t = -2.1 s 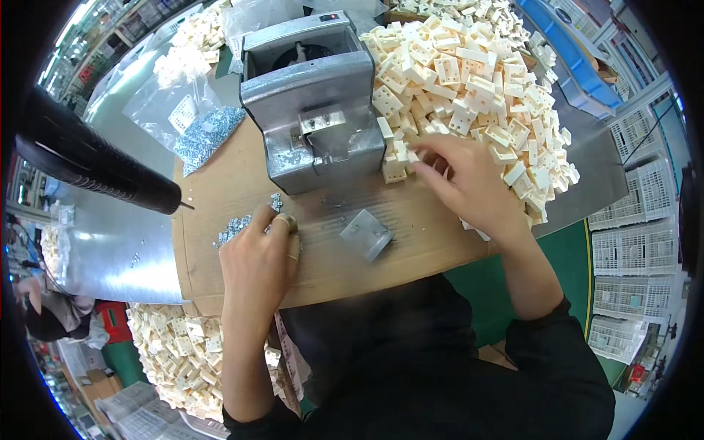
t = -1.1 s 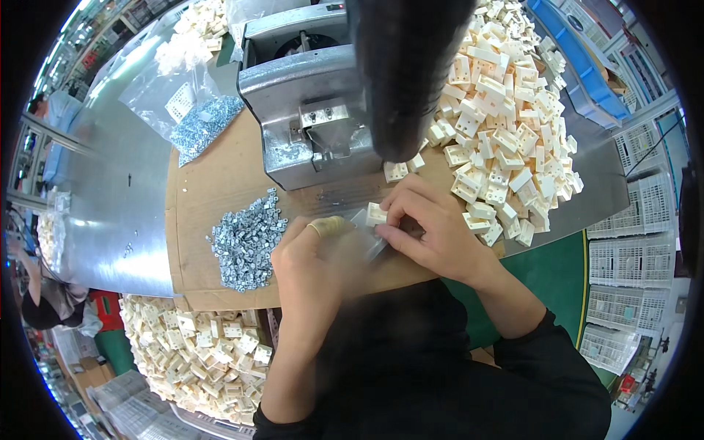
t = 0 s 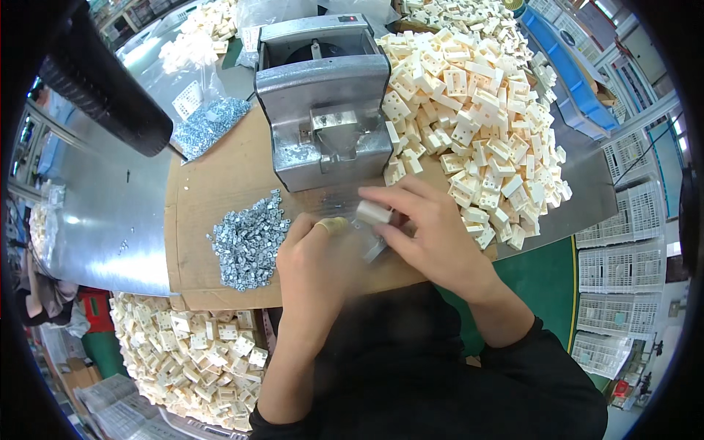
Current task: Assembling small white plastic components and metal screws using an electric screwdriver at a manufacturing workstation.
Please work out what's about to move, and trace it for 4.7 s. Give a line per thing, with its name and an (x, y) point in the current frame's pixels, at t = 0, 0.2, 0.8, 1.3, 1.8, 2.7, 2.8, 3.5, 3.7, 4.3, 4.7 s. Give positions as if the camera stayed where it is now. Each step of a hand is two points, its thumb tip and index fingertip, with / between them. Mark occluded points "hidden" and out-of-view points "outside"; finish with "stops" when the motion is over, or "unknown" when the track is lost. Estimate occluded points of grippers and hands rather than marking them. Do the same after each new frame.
black electric screwdriver: (101, 86) (101, 86) (101, 86) (141, 72) (267, 87) (528, 107) (526, 105) (535, 114) (540, 110) (529, 108) (504, 102)
white plastic housing: (373, 213) (371, 216) (358, 228) (358, 238) stops
left hand: (353, 235)/(348, 227) (352, 235)/(346, 225) (337, 252)/(333, 228) (320, 207)/(323, 192) (330, 216)/(332, 203) (332, 246)/(330, 231) (332, 248)/(333, 234) (330, 252)/(333, 236) (332, 253)/(334, 237) (336, 249)/(343, 232) (332, 253)/(336, 221)
right hand: (385, 224)/(372, 197) (378, 227)/(371, 205) (366, 258)/(360, 245) (122, 168)/(134, 21) (377, 116)/(333, 12) (626, 177)/(511, 9) (616, 153)/outside (608, 136)/outside (602, 165)/(540, 15) (615, 157)/(471, 151) (610, 175)/(428, 162)

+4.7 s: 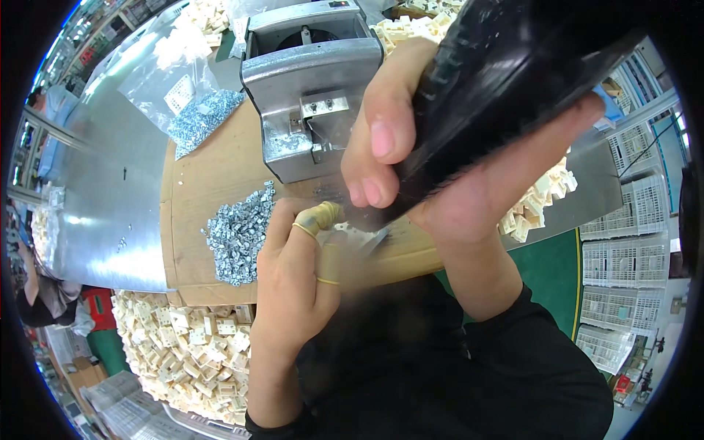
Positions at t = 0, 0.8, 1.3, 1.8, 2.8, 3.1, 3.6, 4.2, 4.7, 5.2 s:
black electric screwdriver: (506, 82) (467, 80) (372, 76) (356, 70) (238, 16) stops
left hand: (325, 246)/(329, 214) (371, 243)/(337, 214) (369, 236)/(340, 228) (376, 230)/(349, 217) (209, 354)/(197, 365) (201, 389)/(178, 385) (225, 393)/(189, 398) (222, 406)/(195, 404) (237, 424)/(222, 421) (237, 426)/(226, 423)
right hand: (623, 166)/(419, 148) (559, 149)/(403, 20) (411, 155)/(343, 24) (317, 169)/(320, 40) (397, 271)/(370, 277) (307, 357)/(272, 366) (240, 360)/(204, 333) (217, 350)/(190, 323) (226, 339)/(200, 316) (260, 254)/(258, 225)

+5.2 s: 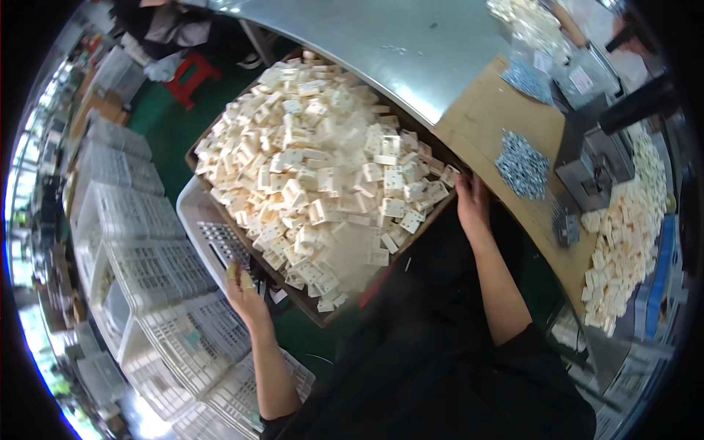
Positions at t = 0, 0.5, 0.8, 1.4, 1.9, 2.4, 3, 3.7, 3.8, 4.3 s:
cardboard box of white plastic parts: (319, 181) (324, 177) (325, 176) (325, 174) (319, 180) (306, 187) (299, 188) (316, 179) stops
left hand: (241, 270)/(229, 258) (230, 271)/(217, 269) (230, 256)/(198, 252) (246, 226)/(228, 227) (236, 226)/(209, 224) (217, 228)/(193, 224) (219, 234)/(207, 226) (339, 101)/(337, 72) (351, 114)/(351, 84) (391, 177)/(397, 155)
right hand: (456, 178)/(468, 161) (464, 163)/(465, 158) (463, 170)/(466, 162) (465, 159)/(475, 153) (460, 184)/(453, 189) (444, 214)/(439, 218) (435, 184)/(434, 188) (438, 197)/(443, 184) (436, 198)/(443, 182) (409, 205)/(420, 179)

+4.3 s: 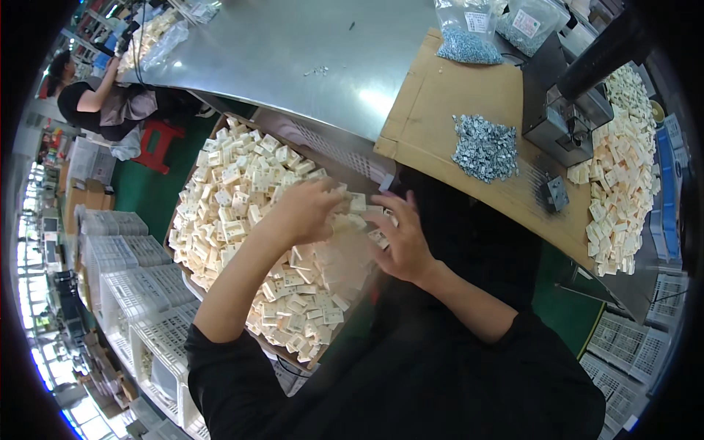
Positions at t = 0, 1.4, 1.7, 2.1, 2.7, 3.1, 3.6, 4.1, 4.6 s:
left hand: (341, 217)/(341, 191) (277, 291)/(254, 266) (276, 282)/(257, 258) (265, 314)/(233, 298) (279, 322)/(248, 317) (280, 332)/(252, 321) (268, 329)/(238, 321) (459, 214)/(474, 198) (500, 170)/(500, 172)
right hand: (367, 239)/(368, 211) (274, 312)/(257, 287) (294, 310)/(267, 278) (322, 314)/(297, 269) (287, 296)/(260, 253) (266, 304)/(240, 279) (304, 307)/(286, 282) (444, 295)/(442, 284) (490, 293)/(487, 287)

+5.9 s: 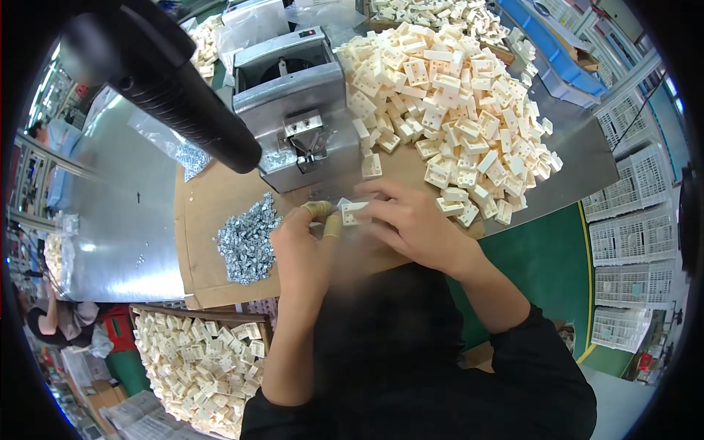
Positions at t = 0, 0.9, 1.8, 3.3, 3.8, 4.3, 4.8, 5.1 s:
black electric screwdriver: (165, 88) (165, 88) (247, 65) (355, 80) (252, 104) (433, 37) stops
white plastic housing: (354, 212) (347, 211) (342, 219) hidden hidden hidden hidden hidden
white plastic housing: hidden hidden hidden hidden hidden hidden (416, 186) (401, 216)
left hand: (332, 215)/(326, 208) (335, 229)/(327, 219) (346, 245)/(328, 198) (345, 230)/(329, 212) (352, 231)/(329, 213) (206, 351)/(195, 371) (272, 239)/(272, 229) (282, 231)/(282, 228)
right hand: (365, 226)/(365, 214) (355, 225)/(353, 207) (128, 41)/outside (338, 166)/(314, 92) (285, 185)/(277, 100) (447, 78)/(461, 69) (420, 192)/(434, 184) (398, 232)/(411, 222)

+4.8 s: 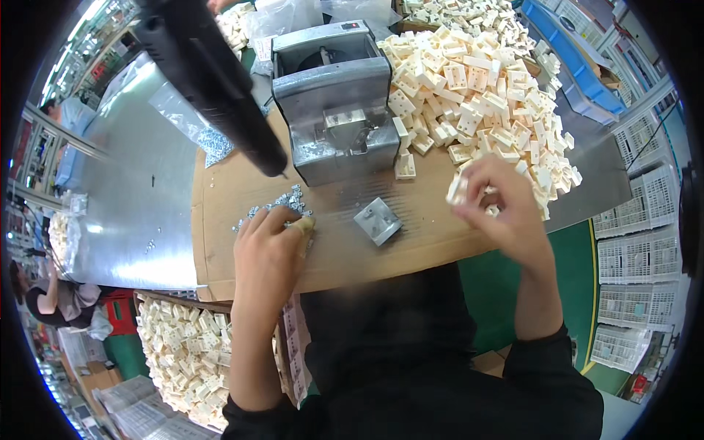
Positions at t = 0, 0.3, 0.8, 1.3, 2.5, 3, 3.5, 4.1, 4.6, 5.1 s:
black electric screwdriver: (209, 77) (209, 77) (209, 77) (209, 77) (209, 77) (209, 77) (356, 65) (404, 56) (488, 97) (409, 82)
white plastic housing: (458, 190) (438, 219) (396, 198) (391, 198) (390, 199) (381, 209) (378, 221) (381, 216) (386, 216) hidden
left hand: (303, 231)/(304, 220) (312, 224)/(313, 221) (349, 216)/(347, 207) (362, 217)/(360, 209) (360, 223)/(355, 208) (358, 228)/(348, 199) (385, 244)/(366, 194) (385, 234)/(368, 203) (389, 230)/(368, 204) (366, 225)/(365, 214)
right hand: (462, 196)/(475, 190) (434, 234)/(447, 225) (399, 206)/(394, 182) (392, 203)/(387, 186) (388, 211)/(385, 189) (380, 240)/(379, 221) outside (435, 13)/(360, 23) (505, 132)/(426, 51) (372, 150)/(359, 73)

